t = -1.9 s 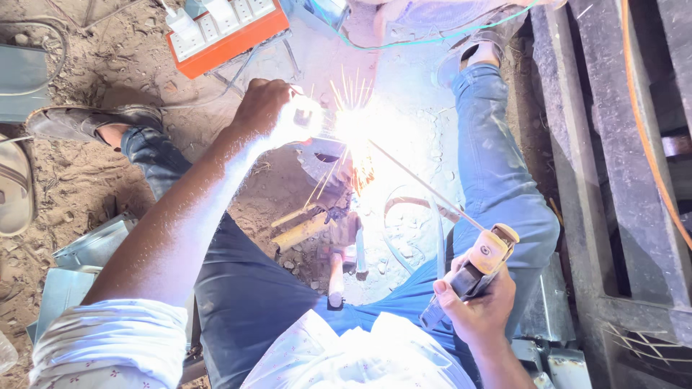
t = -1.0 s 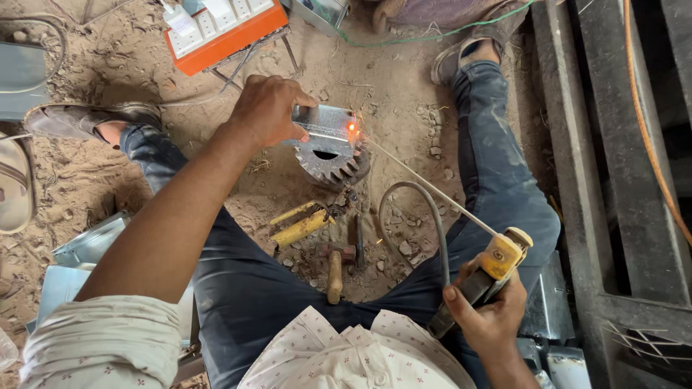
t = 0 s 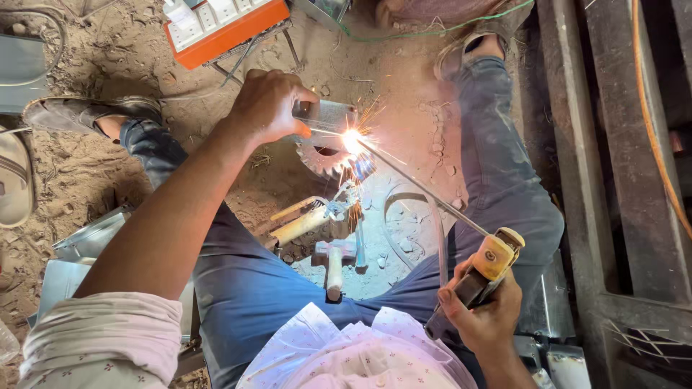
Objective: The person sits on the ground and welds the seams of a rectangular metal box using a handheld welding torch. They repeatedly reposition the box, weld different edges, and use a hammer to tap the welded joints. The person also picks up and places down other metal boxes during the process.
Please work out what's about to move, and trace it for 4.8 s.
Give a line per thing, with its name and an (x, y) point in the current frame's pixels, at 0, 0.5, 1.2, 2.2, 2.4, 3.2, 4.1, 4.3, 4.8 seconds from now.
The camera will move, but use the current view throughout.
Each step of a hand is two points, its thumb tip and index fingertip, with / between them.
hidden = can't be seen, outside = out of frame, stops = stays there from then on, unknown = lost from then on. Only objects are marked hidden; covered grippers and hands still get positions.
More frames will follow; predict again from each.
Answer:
rectangular galvanized metal box: (320, 119) (322, 121) (322, 122) (320, 122) (316, 120) (306, 130) (306, 129) (309, 133) (308, 137)
yellow and black welding torch with electrode: (479, 276) (491, 275) (482, 274) (494, 234) (493, 228) (487, 231) (488, 228) (492, 231) (506, 266)
left hand: (304, 136)/(311, 113) (305, 139)/(314, 104) (306, 138)/(311, 111) (305, 138)/(315, 103) (304, 138)/(314, 97) (309, 153)/(307, 147) (294, 131)/(295, 127) (299, 144)/(298, 129) (302, 152)/(303, 121)
right hand: (443, 290)/(465, 269) (453, 286)/(479, 264) (445, 290)/(469, 270) (486, 234)/(488, 221) (483, 226)/(485, 216) (472, 229)/(479, 219) (470, 229)/(477, 218) (469, 233)/(478, 220) (468, 272)/(490, 253)

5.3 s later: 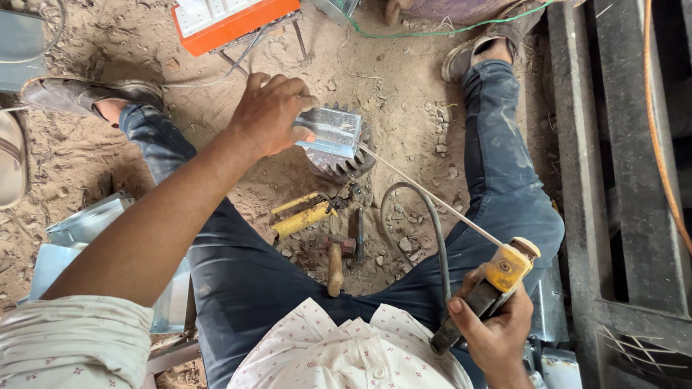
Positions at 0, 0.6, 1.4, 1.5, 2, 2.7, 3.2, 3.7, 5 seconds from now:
rectangular galvanized metal box: (318, 129) (315, 125) (318, 127) (319, 128) (311, 127) (294, 127) stops
yellow and black welding torch with electrode: (490, 289) (474, 164) (431, 162) (431, 163) (428, 164) (419, 164) stops
flat steel chisel: (360, 234) (360, 234) (360, 234) (360, 234) (360, 234) (350, 241) (350, 239) (352, 238) (407, 148)
left hand: (308, 146)/(312, 110) (306, 141)/(310, 106) (308, 142)/(313, 108) (309, 143)/(313, 110) (311, 142)/(310, 104) (321, 107)/(309, 106) (320, 105)/(308, 106) (320, 102)/(307, 106) (314, 93)/(308, 104)
right hand: (453, 299)/(476, 278) (473, 154)/(468, 161) (426, 147)/(435, 147) (424, 151)/(441, 147) (412, 155)/(448, 135) (353, 238)/(356, 235) (354, 230)/(356, 233) (348, 230)/(347, 224) (407, 148)/(445, 110)

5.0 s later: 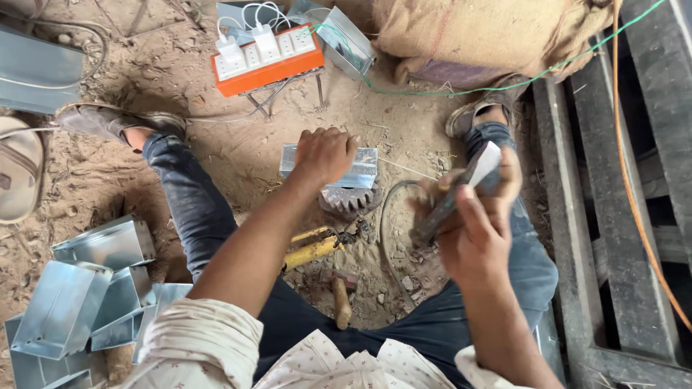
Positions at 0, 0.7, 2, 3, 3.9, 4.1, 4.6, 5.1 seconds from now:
rectangular galvanized metal box: (329, 165) (331, 165) (332, 165) (332, 165) (341, 162) (341, 173) stops
flat steel chisel: (456, 194) (368, 230) (360, 205) (355, 207) (383, 202) (392, 229) (464, 199) (405, 197)
left hand: (356, 137)/(346, 146) (358, 137)/(343, 161) (359, 137)/(346, 158) (360, 136)/(345, 158) (361, 137)/(347, 161) (366, 146)/(351, 162) (368, 151)/(345, 167) (368, 154)/(344, 171)
right hand: (461, 196)/(494, 164) (363, 226)/(358, 230) (355, 218)/(355, 213) (359, 215)/(357, 211) (385, 209)/(376, 210) (402, 232)/(387, 236) (440, 216)/(438, 189) (404, 207)/(410, 196)

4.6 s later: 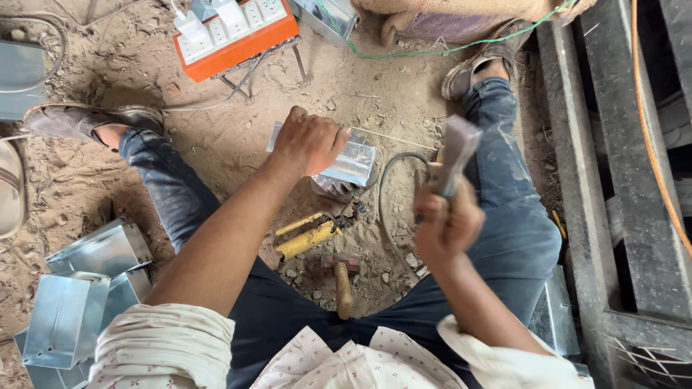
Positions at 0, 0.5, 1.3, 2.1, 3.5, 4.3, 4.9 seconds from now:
rectangular galvanized metal box: (323, 155) (323, 157) (323, 155) (330, 141) (349, 145) (304, 147) (304, 148)
flat steel chisel: (449, 173) (391, 176) (392, 197) (419, 178) (333, 172) (405, 194) (375, 174)
left hand: (348, 129)/(327, 148) (349, 132)/(327, 153) (345, 128)/(327, 149) (328, 130)/(334, 113) (321, 152)/(305, 129) (306, 152)/(326, 123) (318, 136)/(321, 129)
right hand: (425, 193)/(422, 165) (391, 185)/(397, 173) (392, 202)/(396, 207) (419, 186)/(410, 202) (339, 186)/(346, 188) (405, 211)/(410, 224) (378, 187)/(392, 190)

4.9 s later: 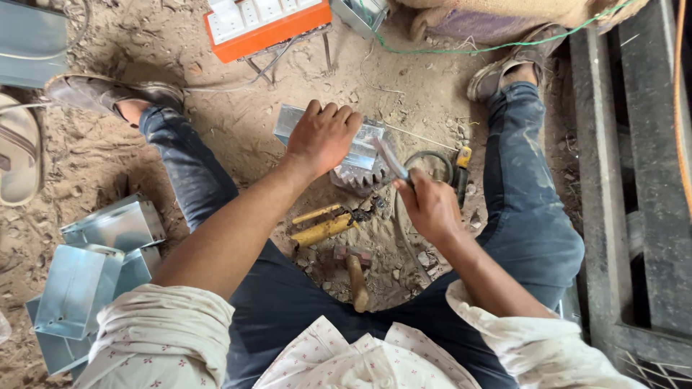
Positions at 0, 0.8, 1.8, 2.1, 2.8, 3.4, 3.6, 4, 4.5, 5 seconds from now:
rectangular galvanized metal box: (329, 137) (327, 137) (323, 136) (324, 134) (324, 128) (333, 132) (332, 135) (338, 129) (355, 124) (389, 131)
yellow and black welding torch with electrode: (461, 175) (461, 175) (461, 175) (456, 177) (455, 175) (490, 161) (523, 184) (553, 244) (604, 266) (614, 265)
flat steel chisel: (398, 170) (397, 158) (383, 240) stops
left hand: (344, 127)/(348, 120) (342, 125)/(345, 119) (337, 122)/(342, 117) (327, 134)/(344, 119) (329, 146)/(340, 95) (327, 143)/(331, 111) (324, 146)/(330, 115) (333, 148)/(336, 106) (340, 141)/(343, 95) (348, 162)/(357, 98)
right hand: (400, 183)/(413, 188) (402, 168)/(414, 182) (387, 244)/(394, 237) (435, 177)/(443, 176) (454, 174)/(451, 181) (501, 155)/(502, 155) (518, 182)/(514, 173) (520, 254)/(547, 225) (561, 272)/(598, 245) (571, 267)/(607, 250)

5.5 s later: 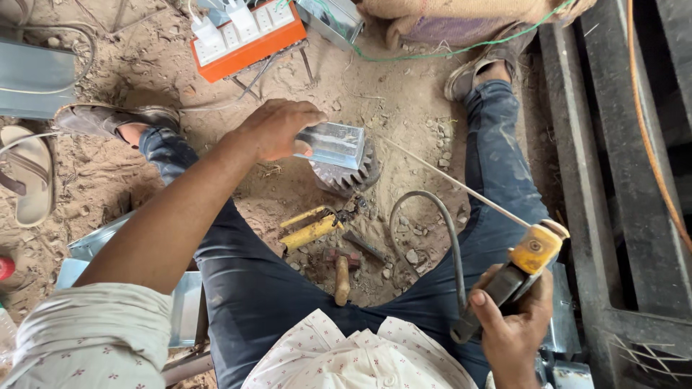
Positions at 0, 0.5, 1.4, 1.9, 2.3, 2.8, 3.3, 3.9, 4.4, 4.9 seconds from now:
yellow and black welding torch with electrode: (512, 278) (494, 288) (485, 290) (483, 291) (484, 291) (498, 296) (481, 289) (498, 291) (486, 289) (482, 289)
right hand: (473, 288)/(511, 262) (459, 297)/(490, 270) (450, 302)/(481, 274) (448, 300)/(478, 276) (447, 299)/(478, 276) (456, 298)/(486, 276) (446, 298)/(476, 274) (457, 295)/(486, 274) (450, 298)/(479, 276) (447, 298)/(476, 275)

